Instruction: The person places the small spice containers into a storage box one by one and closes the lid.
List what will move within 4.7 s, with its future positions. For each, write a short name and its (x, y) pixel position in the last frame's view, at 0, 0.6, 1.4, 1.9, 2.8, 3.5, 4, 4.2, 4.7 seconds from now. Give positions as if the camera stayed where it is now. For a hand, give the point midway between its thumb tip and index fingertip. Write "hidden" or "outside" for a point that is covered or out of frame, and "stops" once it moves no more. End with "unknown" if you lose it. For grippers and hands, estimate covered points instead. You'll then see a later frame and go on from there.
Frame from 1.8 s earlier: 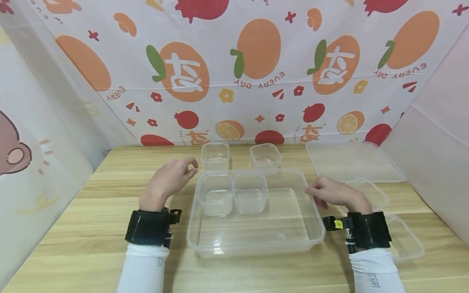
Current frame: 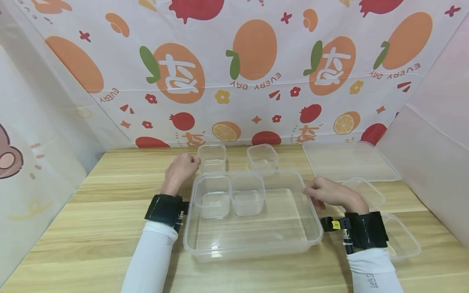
small square clear container: (212, 159) (212, 159) (204, 157) (199, 154) (199, 152) (210, 152) (220, 154) (223, 156) (229, 158)
left hand: (184, 165) (184, 165) (175, 162) (167, 159) (167, 156) (176, 155) (185, 157) (188, 159) (194, 161)

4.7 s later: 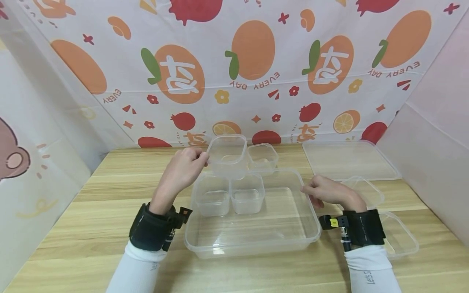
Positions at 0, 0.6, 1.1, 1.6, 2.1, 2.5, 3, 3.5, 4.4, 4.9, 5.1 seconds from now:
small square clear container: (228, 156) (233, 154) (243, 155) (254, 155) (269, 159) (276, 165) (284, 170) (285, 174) (285, 181) (284, 185) (284, 186)
left hand: (194, 159) (198, 157) (209, 156) (220, 156) (234, 160) (239, 166) (245, 170) (248, 173) (254, 178) (257, 182) (257, 185)

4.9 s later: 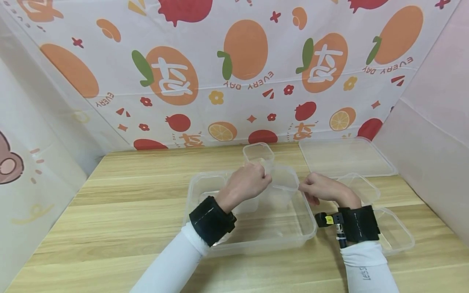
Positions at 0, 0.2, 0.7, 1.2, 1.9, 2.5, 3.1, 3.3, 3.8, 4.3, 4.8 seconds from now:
left hand: (252, 183) (252, 186) (257, 196) (256, 198) (258, 197) (257, 200) (258, 202) (260, 200) (252, 183) (239, 180) (225, 177)

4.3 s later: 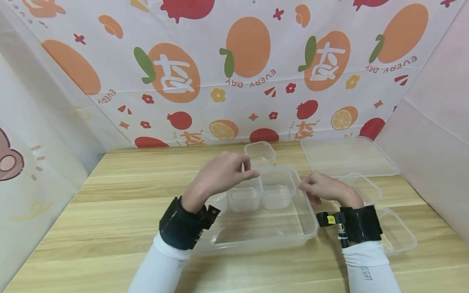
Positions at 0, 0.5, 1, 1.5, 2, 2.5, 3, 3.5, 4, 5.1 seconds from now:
left hand: (241, 177) (226, 174) (212, 172) (193, 173) (184, 175) (176, 189) stops

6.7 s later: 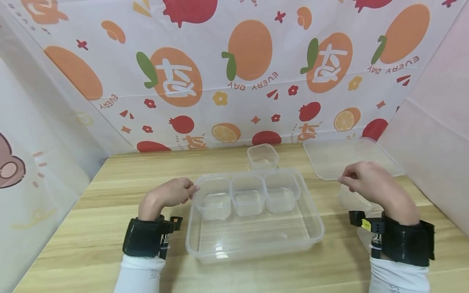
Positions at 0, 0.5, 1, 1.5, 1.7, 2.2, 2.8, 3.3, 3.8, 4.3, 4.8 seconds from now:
rectangular clear container: (383, 236) (383, 236) (383, 236) (383, 236) (383, 236) (383, 236) (382, 237) (374, 234) (363, 230) (353, 218) (344, 198)
right hand: (330, 183) (353, 185) (366, 194) (384, 207) (387, 210) (380, 212) (379, 213) (376, 212) (365, 208) (358, 200) (353, 188)

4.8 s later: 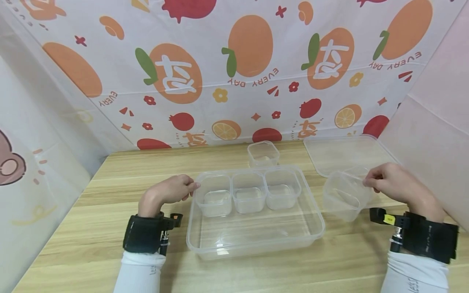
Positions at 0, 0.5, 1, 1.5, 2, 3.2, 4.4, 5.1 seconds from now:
rectangular clear container: (347, 195) (342, 185) (340, 183) (334, 178) (333, 164) (311, 161) (287, 165) (268, 167)
right hand: (354, 185) (353, 175) (352, 174) (349, 170) (351, 155) (326, 151) (304, 155) (282, 155)

